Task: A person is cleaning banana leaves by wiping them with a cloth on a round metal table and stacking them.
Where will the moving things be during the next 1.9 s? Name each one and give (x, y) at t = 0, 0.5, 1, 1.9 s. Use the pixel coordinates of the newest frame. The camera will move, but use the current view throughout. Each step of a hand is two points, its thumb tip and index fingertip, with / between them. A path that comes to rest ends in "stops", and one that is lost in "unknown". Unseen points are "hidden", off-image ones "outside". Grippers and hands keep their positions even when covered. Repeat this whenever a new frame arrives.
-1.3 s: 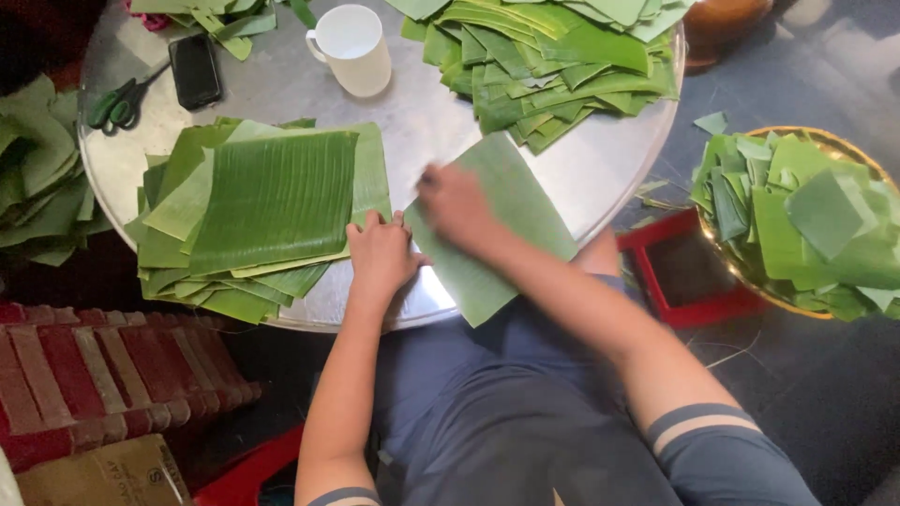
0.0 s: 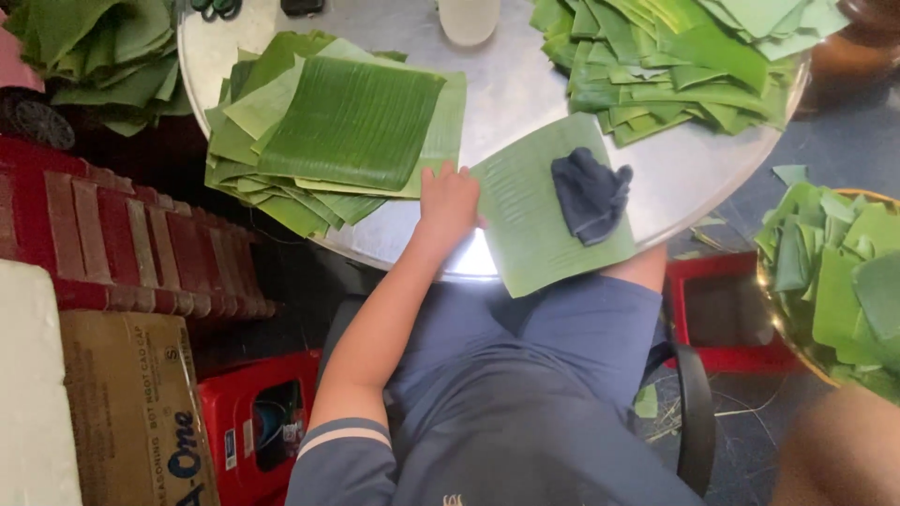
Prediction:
left hand: (480, 225)/(469, 195) (486, 232)/(469, 199) (600, 330)/(602, 300) (753, 380)/(781, 311)

